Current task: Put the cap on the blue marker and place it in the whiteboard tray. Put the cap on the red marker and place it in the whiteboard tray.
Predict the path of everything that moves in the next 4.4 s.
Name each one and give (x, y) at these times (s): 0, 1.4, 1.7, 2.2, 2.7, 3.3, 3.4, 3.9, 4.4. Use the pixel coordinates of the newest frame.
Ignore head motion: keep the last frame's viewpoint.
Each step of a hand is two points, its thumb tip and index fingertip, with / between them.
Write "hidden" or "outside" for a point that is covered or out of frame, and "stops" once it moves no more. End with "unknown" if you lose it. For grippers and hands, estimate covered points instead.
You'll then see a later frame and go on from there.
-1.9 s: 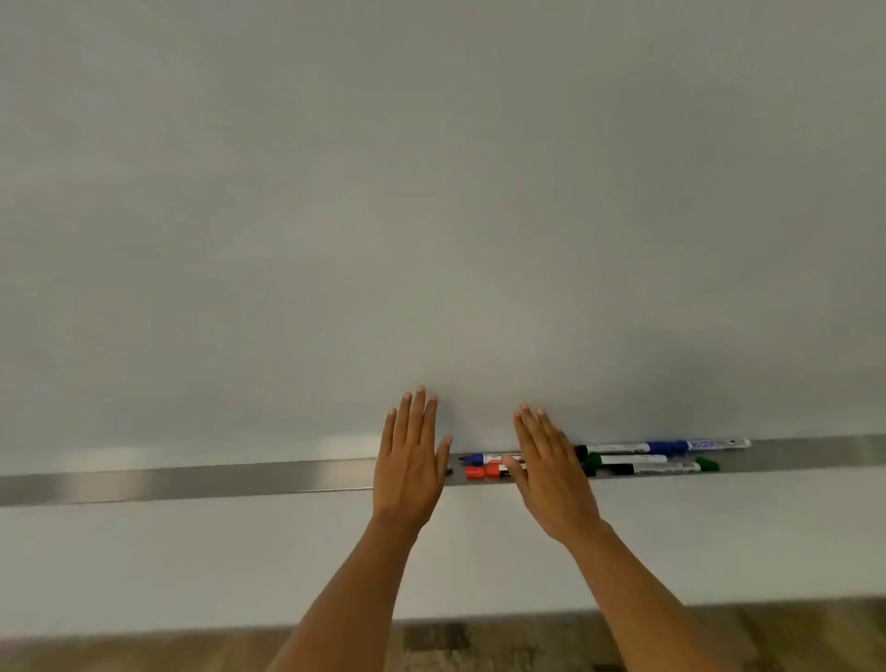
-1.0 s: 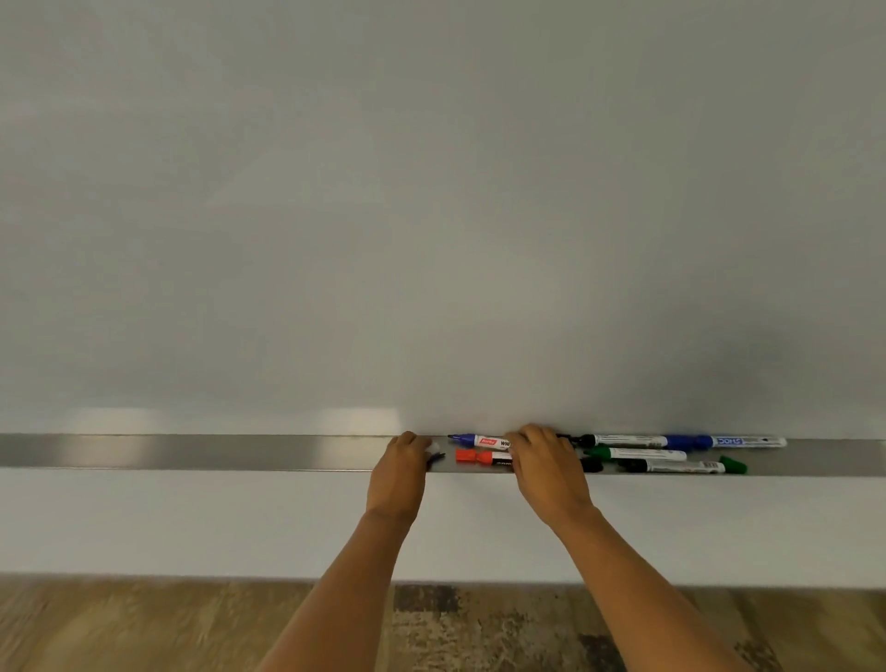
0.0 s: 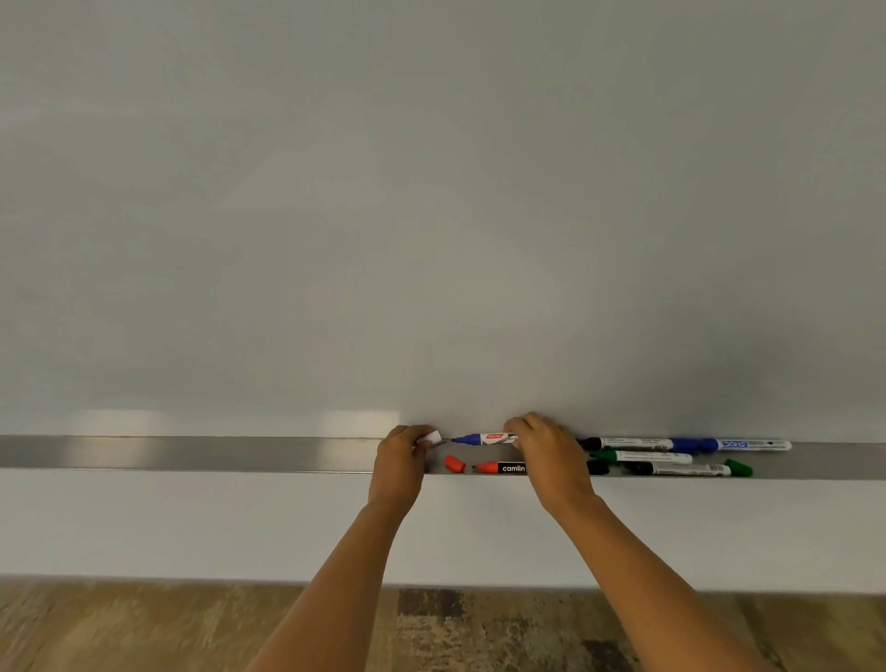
blue marker with red logo: (500, 438) (506, 411) (499, 430) (467, 441) (460, 441) (470, 444) stops
white and blue marker cap: (431, 439) (456, 409) (445, 426) (430, 441) hidden hidden hidden hidden (434, 446)
red marker: (518, 468) (518, 468) (518, 468) (518, 468) (518, 468) (519, 466) (522, 465) (525, 431) (522, 420)
red marker cap: (454, 463) (454, 463) (454, 463) (454, 463) (454, 463) (461, 463) (461, 465) (463, 426) (478, 416)
left hand: (423, 439)/(430, 427) (446, 390)/(454, 396) (450, 419)/(446, 412) (411, 449)/(416, 445) (439, 451)/(447, 444) (456, 455)/(459, 448) (457, 456)/(458, 452) (450, 423)/(456, 419) (459, 405)/(464, 398)
right hand: (514, 443)/(507, 423) (517, 402)/(508, 392) (503, 426)/(495, 414) (480, 452)/(473, 431) (486, 459)/(475, 441) (519, 462)/(518, 451) (521, 462)/(523, 455) (523, 432)/(513, 420) (520, 418)/(510, 403)

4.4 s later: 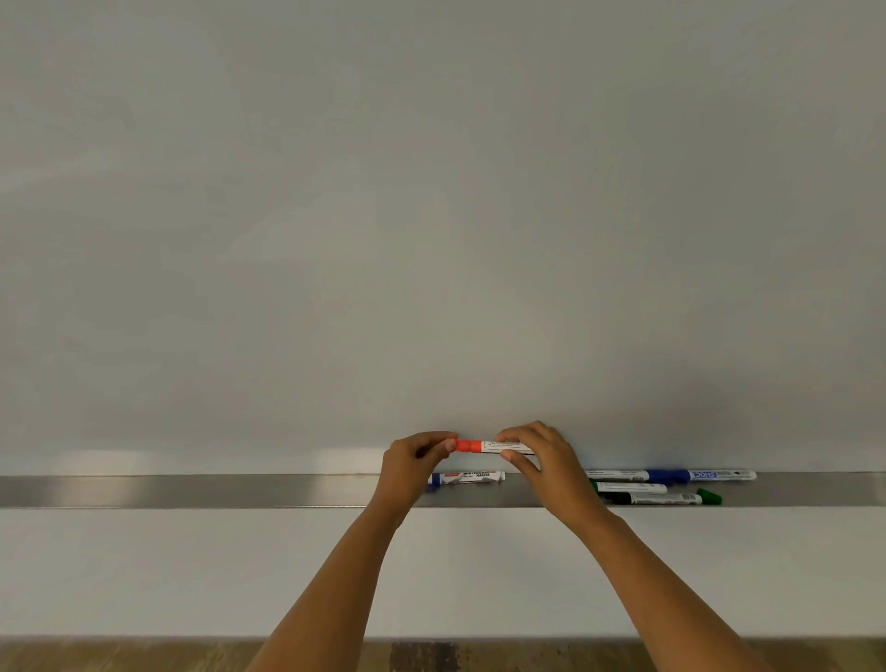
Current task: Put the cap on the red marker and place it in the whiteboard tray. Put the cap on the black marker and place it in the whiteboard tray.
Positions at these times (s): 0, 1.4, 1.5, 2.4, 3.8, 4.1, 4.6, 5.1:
red marker: (504, 448) (462, 489) stops
red marker cap: (467, 446) (430, 492) stops
black marker: (615, 474) (615, 474) (615, 474) (615, 474) (591, 481) (596, 481) (599, 466) (582, 448)
black marker cap: (551, 477) (551, 477) (551, 477) (551, 477) (552, 477) (562, 482) (548, 473) (538, 446)
left hand: (450, 439)/(454, 433) (409, 477)/(412, 472) (409, 478)/(411, 473) (408, 475)/(412, 473) (536, 471)/(544, 466) (544, 479)/(554, 469) (537, 474)/(543, 462) (532, 442)/(535, 433)
right hand: (505, 450)/(496, 437) (464, 489)/(458, 477) (461, 491)/(456, 478) (503, 481)/(500, 472) (620, 479)/(604, 472) (620, 473)/(608, 470) (621, 471)/(606, 457) (608, 463)/(589, 446)

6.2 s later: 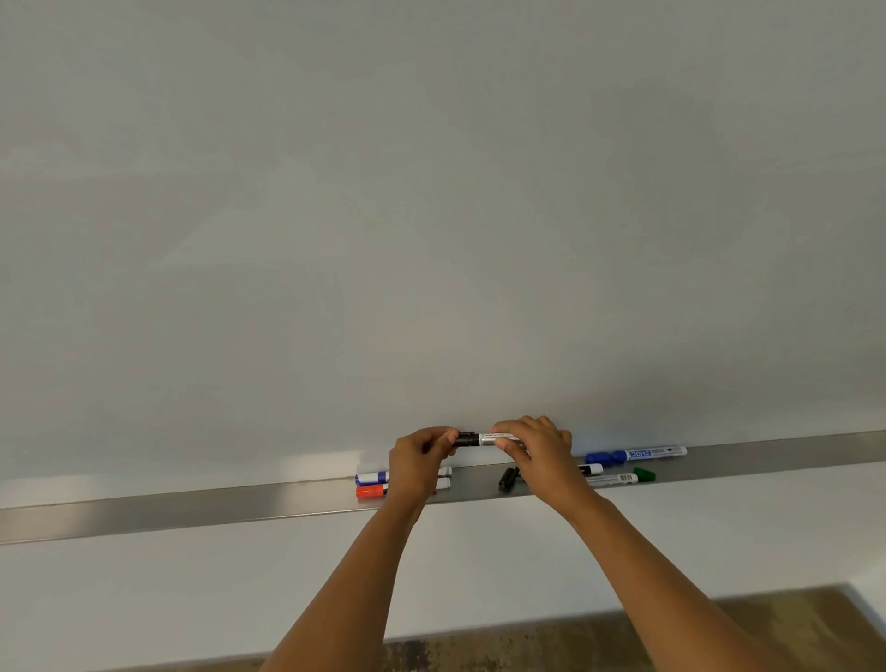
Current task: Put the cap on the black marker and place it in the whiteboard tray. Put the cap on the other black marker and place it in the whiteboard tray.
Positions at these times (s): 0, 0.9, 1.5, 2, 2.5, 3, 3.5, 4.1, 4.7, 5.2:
black marker: (503, 439) (488, 465) stops
black marker cap: (467, 439) (464, 468) (462, 470) stops
black marker: (601, 481) (601, 481) (601, 481) (595, 481) (591, 482) (589, 472) (549, 431) (537, 442) (502, 445) (485, 450)
black marker cap: (508, 479) (508, 479) (508, 479) (511, 473) (513, 474) (510, 469) (489, 438) (487, 446) (464, 443) (452, 451)
left hand: (448, 430)/(450, 428) (426, 473)/(436, 463) (447, 469)/(455, 463) (511, 480)/(506, 471) (512, 481)/(510, 469) (509, 480)/(509, 464) (479, 432)/(493, 431) (475, 434)/(485, 435) (444, 413)/(470, 422) (434, 404)/(465, 438)
right hand: (500, 434)/(491, 424) (517, 501)/(499, 485) (512, 483)/(501, 471) (578, 473)/(571, 470) (571, 477)/(567, 471) (585, 477)/(570, 466) (541, 433)/(525, 418) (518, 447)/(504, 430) (504, 449)/(496, 439) (475, 452)/(472, 439)

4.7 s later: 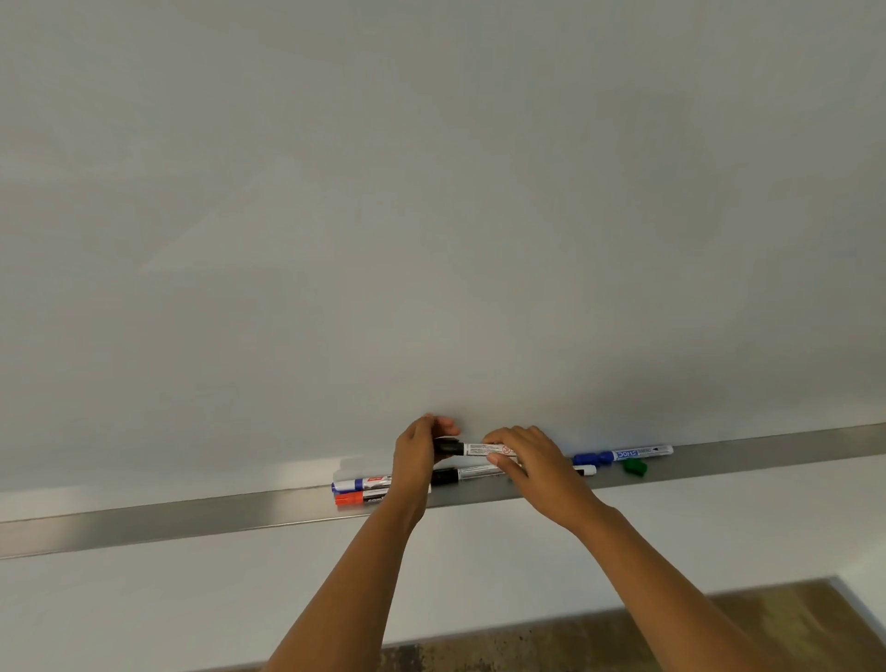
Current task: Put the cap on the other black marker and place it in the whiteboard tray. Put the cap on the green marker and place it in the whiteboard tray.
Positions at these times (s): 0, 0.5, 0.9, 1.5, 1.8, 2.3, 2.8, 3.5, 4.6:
black marker: (486, 449) (468, 455) (482, 468) (478, 487) (479, 484) (495, 478) stops
black marker cap: (448, 448) (436, 456) (453, 472) (449, 494) (453, 493) (447, 491) stops
green marker: (576, 471) (576, 471) (576, 471) (576, 471) (576, 471) (554, 458) (598, 420) (664, 410) (570, 444)
green marker cap: (634, 467) (634, 467) (634, 467) (634, 467) (634, 467) (634, 467) hidden hidden (502, 435)
left hand: (429, 417)/(455, 426) (418, 409)/(449, 442) (451, 443)/(462, 459) (445, 490)/(453, 478) (446, 483)/(453, 477) (460, 473)/(469, 471) (504, 452)/(508, 450) (622, 469)/(637, 453) (499, 435)/(499, 424)
right hand: (489, 453)/(481, 443) (460, 456)/(457, 443) (478, 472)/(474, 463) (483, 486)/(477, 477) (490, 472)/(481, 469) (562, 468)/(553, 461) (590, 441)/(586, 428) (649, 432)/(652, 414) (579, 456)/(566, 436)

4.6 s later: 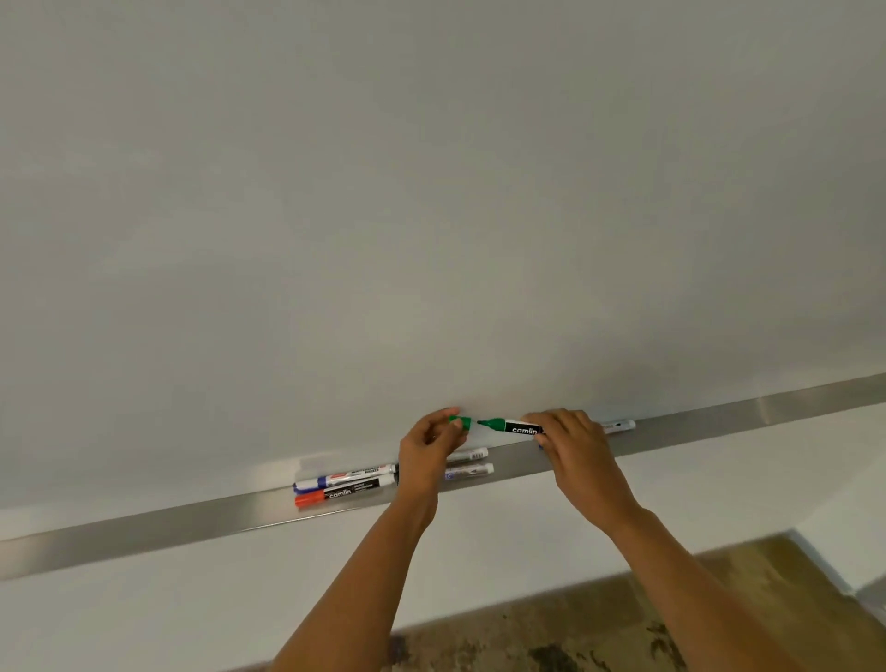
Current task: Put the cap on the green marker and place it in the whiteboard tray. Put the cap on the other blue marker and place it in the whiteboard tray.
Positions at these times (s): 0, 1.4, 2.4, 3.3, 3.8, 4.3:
green marker: (525, 428) (517, 444) (527, 454) stops
green marker cap: (460, 423) (489, 448) (502, 456) stops
blue marker with blue lettering: (611, 427) (611, 427) (589, 433) (615, 428) (586, 401) (552, 400)
blue marker cap: (548, 438) (548, 438) (548, 438) (542, 417) (538, 405) (489, 407)
left hand: (459, 422)/(459, 411) (448, 458)/(448, 444) (503, 444)/(510, 443) (543, 447)/(552, 435) (536, 402)/(542, 390) (477, 396)/(487, 395)
right hand: (540, 438)/(526, 419) (531, 449)/(517, 440) (587, 441)/(579, 426) (614, 457)/(611, 429) (585, 423)/(582, 397) (552, 414)/(545, 393)

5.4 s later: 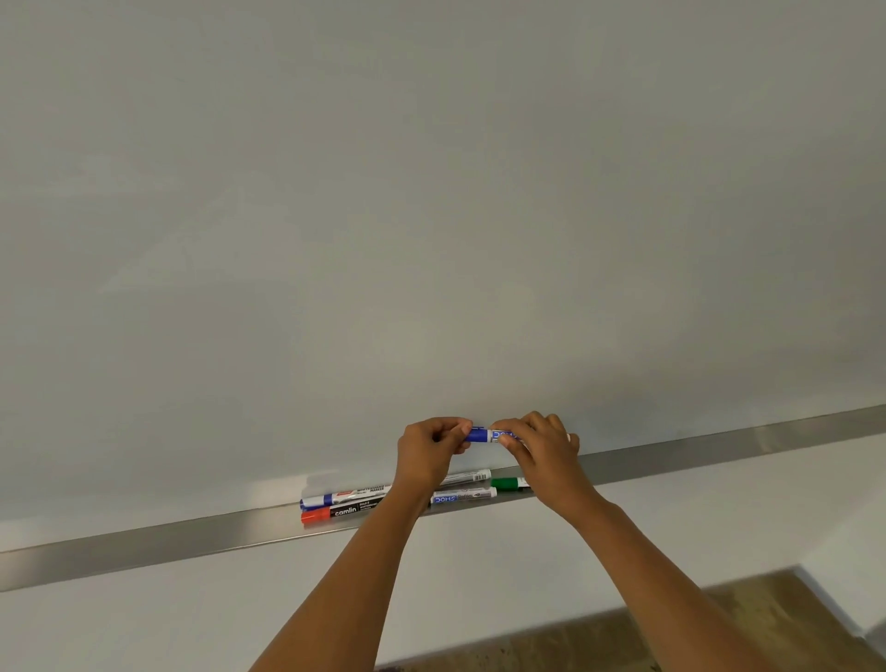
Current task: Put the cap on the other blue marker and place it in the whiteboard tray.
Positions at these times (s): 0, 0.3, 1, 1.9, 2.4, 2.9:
blue marker with blue lettering: (509, 436) (511, 460) (533, 482) stops
blue marker cap: (476, 435) (478, 461) (506, 488) (509, 481) stops
left hand: (464, 421)/(466, 422) (467, 454)/(469, 449) (445, 492)/(462, 476) (432, 486)/(445, 473) (375, 507)/(391, 487) (372, 506)/(382, 502)
right hand: (503, 433)/(495, 421) (505, 457)/(495, 449) (532, 481)/(522, 468) (522, 482)/(521, 460) (536, 478)/(520, 463) (537, 470)/(528, 466)

